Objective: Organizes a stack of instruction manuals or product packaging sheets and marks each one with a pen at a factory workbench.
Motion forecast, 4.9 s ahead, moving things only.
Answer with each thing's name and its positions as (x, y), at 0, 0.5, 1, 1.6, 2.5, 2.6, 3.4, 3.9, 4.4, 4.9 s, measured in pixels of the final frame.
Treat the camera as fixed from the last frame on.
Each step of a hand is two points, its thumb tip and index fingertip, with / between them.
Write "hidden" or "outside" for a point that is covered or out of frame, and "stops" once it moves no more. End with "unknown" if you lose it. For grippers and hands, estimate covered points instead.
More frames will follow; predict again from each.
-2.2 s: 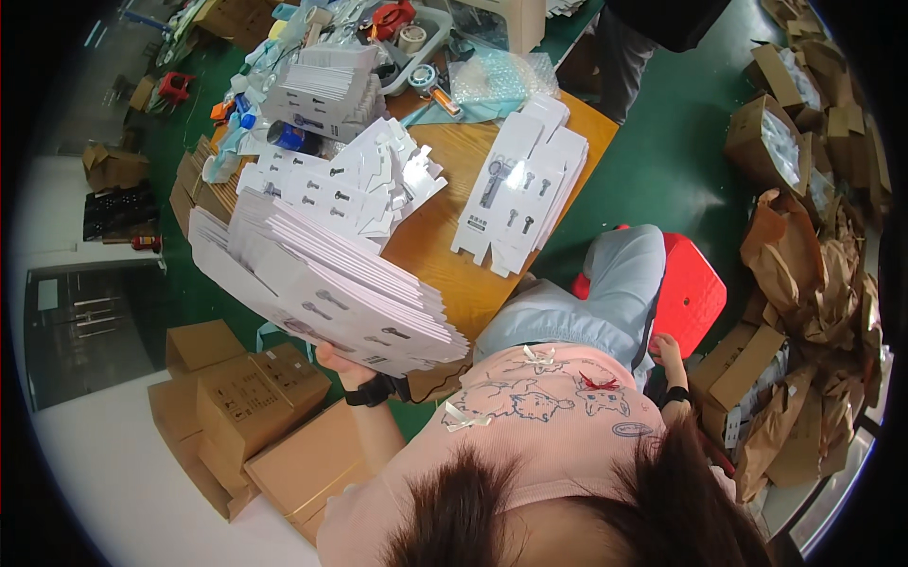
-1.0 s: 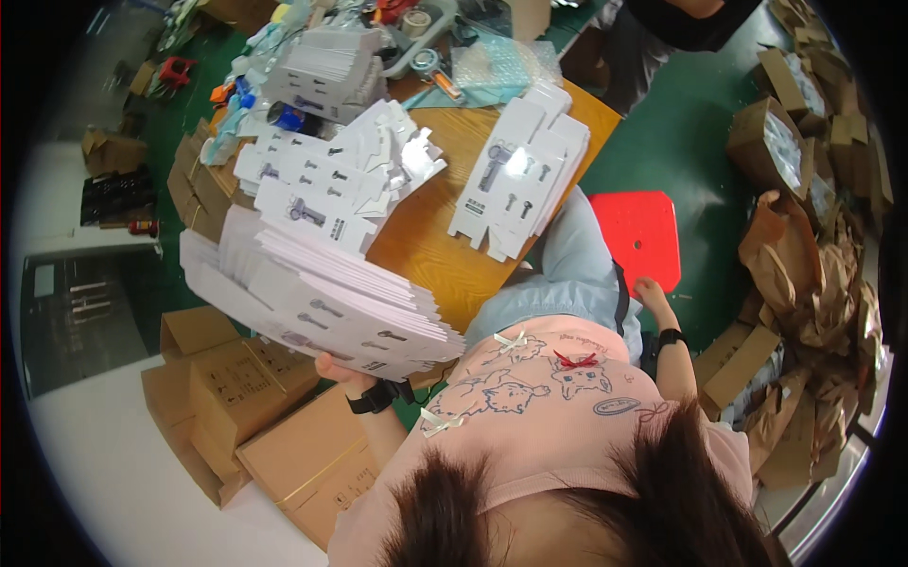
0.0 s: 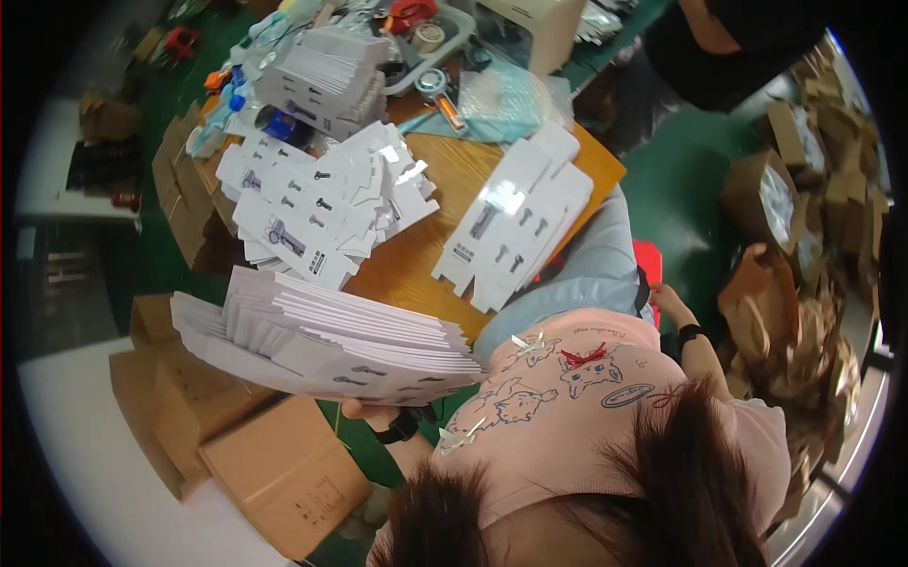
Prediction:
stack of flat white fan boxes: (326, 344) (441, 396) (525, 403) (529, 373) (411, 339) (411, 338) (414, 342) (456, 403) (524, 194) (515, 200)
left hand: (351, 405)/(339, 353) (484, 417)/(444, 397) (551, 446)/(525, 404) (531, 409)/(510, 386) (392, 360)/(394, 347) (393, 359)/(395, 345) (394, 365)/(387, 347) (467, 449)/(434, 431) (499, 225)/(470, 192) (486, 213)/(461, 199)
right hand: (649, 294)/(646, 293) (654, 170)/(648, 169) (630, 200)/(622, 194) (594, 209)/(582, 204) (589, 203)/(582, 204) (589, 203)/(583, 204) (595, 217)/(592, 215) (597, 213)/(592, 211) (592, 209)/(582, 209) (602, 206)/(593, 202)

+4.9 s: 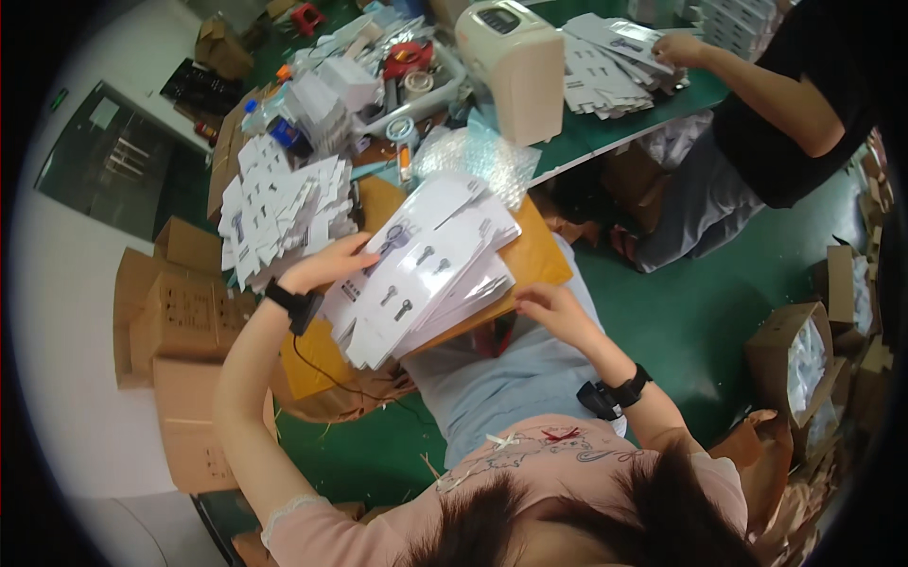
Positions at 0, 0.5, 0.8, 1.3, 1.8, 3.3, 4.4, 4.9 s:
stack of flat white fan boxes: (418, 262) (425, 257) (411, 263) (352, 272) stops
loose bundle of flat white fan boxes: (284, 215) (284, 215) (284, 215) (284, 215) (275, 220) (275, 189) (258, 303) (216, 309)
left hand: (379, 264)/(379, 245) (381, 282)/(358, 234) (386, 300)/(365, 253) (206, 276)/(207, 278) (275, 246)/(283, 258) (266, 199)/(263, 227) (268, 329)/(252, 326) (274, 329)/(228, 324)
right hand: (525, 302)/(518, 295) (535, 297)/(525, 289) (520, 265)/(501, 254) (289, 150)/(293, 141) (279, 205)/(287, 186) (287, 164)/(301, 166) (280, 285)/(264, 251) (245, 286)/(222, 232)

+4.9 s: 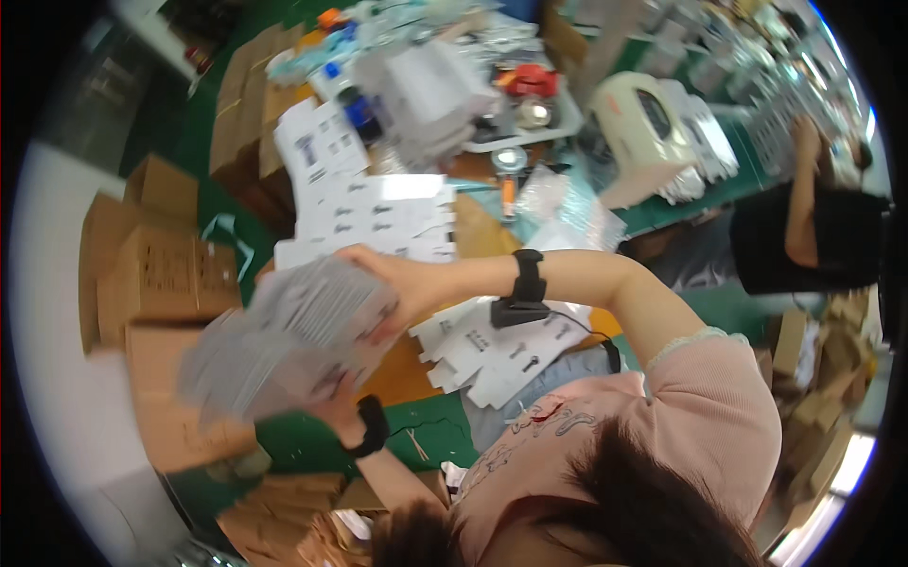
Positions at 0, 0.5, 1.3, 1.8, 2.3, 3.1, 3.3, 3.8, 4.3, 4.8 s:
stack of flat white fan boxes: (508, 344) (508, 344) (508, 344) (508, 344) (508, 344) (507, 307) (508, 308) (533, 342) (568, 375) (591, 371)
loose bundle of flat white fan boxes: (291, 337) (702, 145) (679, 141) (663, 137) (685, 167) stops
left hand: (356, 354)/(298, 349) (732, 286)/(689, 192) (682, 141)/(662, 119) (663, 138)/(634, 120) (758, 240)/(752, 195) (459, 295)/(424, 264) (478, 304)/(463, 276) (506, 354)/(498, 323) (547, 381)/(532, 356) (567, 404)/(545, 360)
right hand: (379, 340)/(329, 261) (753, 263)/(737, 205) (693, 131)/(686, 126) (696, 126)/(686, 124) (704, 167)/(703, 154) (582, 337)/(571, 331) (583, 342)/(569, 340) (569, 363)/(550, 360) (618, 372)/(583, 355) (627, 397)/(612, 342)

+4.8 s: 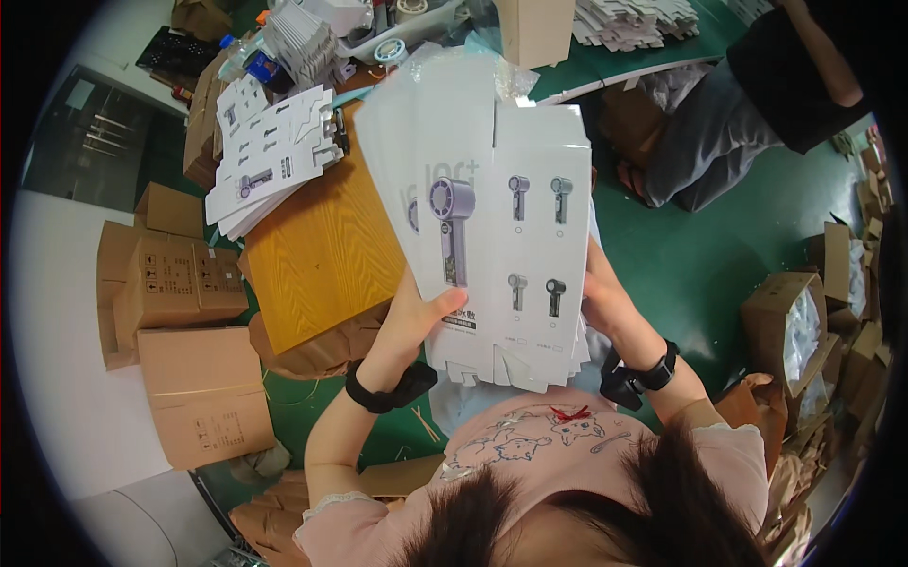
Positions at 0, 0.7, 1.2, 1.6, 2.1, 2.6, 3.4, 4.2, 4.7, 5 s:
stack of flat white fan boxes: (490, 227) (444, 165) (426, 161) (419, 152) (435, 143) (431, 140) (444, 151) stops
bubble wrap sheet: (472, 73) (472, 73) (472, 73) (457, 67) (453, 66) (467, 65) stops
silver and black marker pen: hidden hidden hidden hidden hidden hidden hidden (372, 140) (335, 113) (309, 93)
left hand: (464, 290)/(450, 244) (420, 193)/(424, 184) (418, 195)/(392, 178) (385, 192)/(358, 187) (445, 187)/(391, 163) (454, 189)/(400, 157) (386, 134)/(378, 128) (367, 143)/(369, 133) (344, 116)/(341, 112) (287, 123)/(279, 105)
right hand: (572, 268)/(557, 209) (500, 151)/(485, 139) (463, 153)/(461, 89) (454, 43)/(446, 29) (431, 40)/(426, 34) (376, 82)/(369, 83) (522, 136)/(461, 94) (531, 187)/(488, 134) (569, 183)/(538, 140) (521, 112)/(494, 99)

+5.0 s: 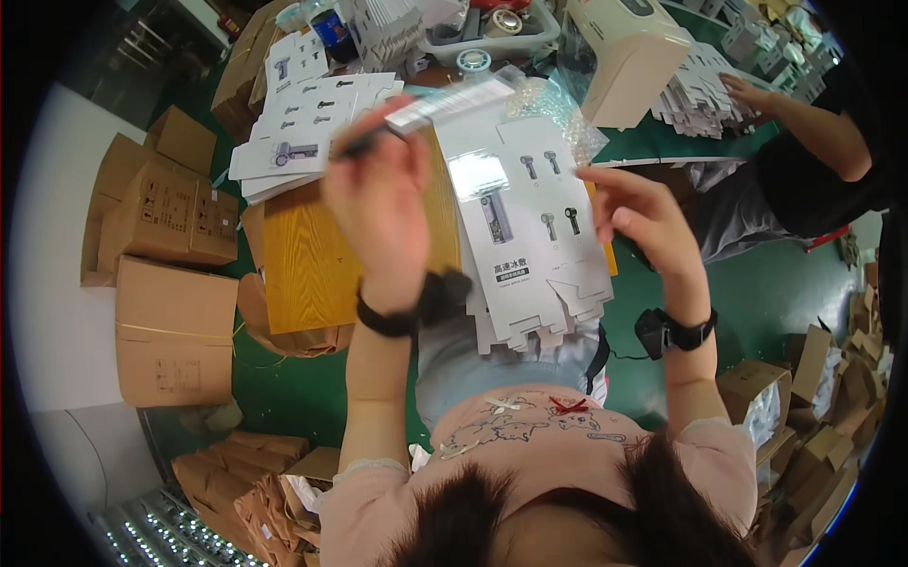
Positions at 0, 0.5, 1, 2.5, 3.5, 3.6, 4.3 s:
silver and black marker pen: (423, 116) (643, 169) (608, 179) (657, 219) (623, 181) (625, 180) (600, 248)
flat white fan box: hidden (518, 216) (500, 215) (402, 222) (358, 254) stops
flat white fan box: hidden hidden hidden (529, 212) (519, 219) (520, 220) (499, 210)
left hand: (389, 141)/(384, 114) (484, 234)/(456, 204) (462, 233)/(445, 222) (377, 250)/(360, 240) (502, 253)/(476, 268) (502, 253)/(476, 269) (466, 228)/(451, 255)
right hand: (611, 209)/(582, 175) (639, 165)/(625, 136) (560, 173)/(560, 171) (630, 200)/(616, 202) (575, 178)/(580, 185) (576, 179)/(581, 186) (555, 245)/(564, 248)

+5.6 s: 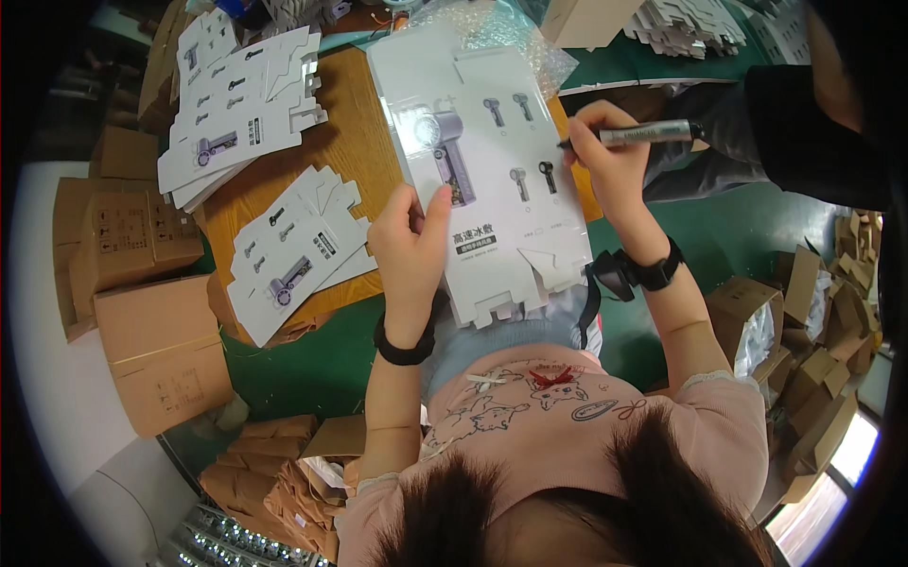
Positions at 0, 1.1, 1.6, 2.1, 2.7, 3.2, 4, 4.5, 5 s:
silver and black marker pen: (636, 135) (635, 104) (611, 123) (617, 201) (648, 150) (603, 121) (595, 220) (672, 174) (626, 137)
flat white fan box: (482, 173) (272, 253) (297, 248) (297, 248) (297, 248) hidden hidden hidden hidden
flat white fan box: hidden (488, 171) (482, 171) (459, 171) (329, 215) (301, 239) (301, 239) (301, 239) hidden
flat white fan box: hidden hidden hidden hidden (491, 169) (491, 169) (469, 166) (424, 175) (278, 224)
left hand: (448, 193)/(421, 224) (259, 297)/(282, 292) (450, 211)/(425, 235) (417, 189)/(400, 224) (279, 259)/(303, 269) (327, 255)/(328, 282) (429, 186)/(409, 223) (353, 208)/(362, 238) (375, 224)/(347, 227)
right hand: (561, 136)/(565, 142) (574, 97)/(577, 109) (549, 124)/(557, 132) (555, 195)/(561, 202) (588, 138)/(587, 146) (547, 118)/(553, 127) (535, 223)/(546, 223) (605, 155)/(604, 147) (571, 116)/(563, 106)

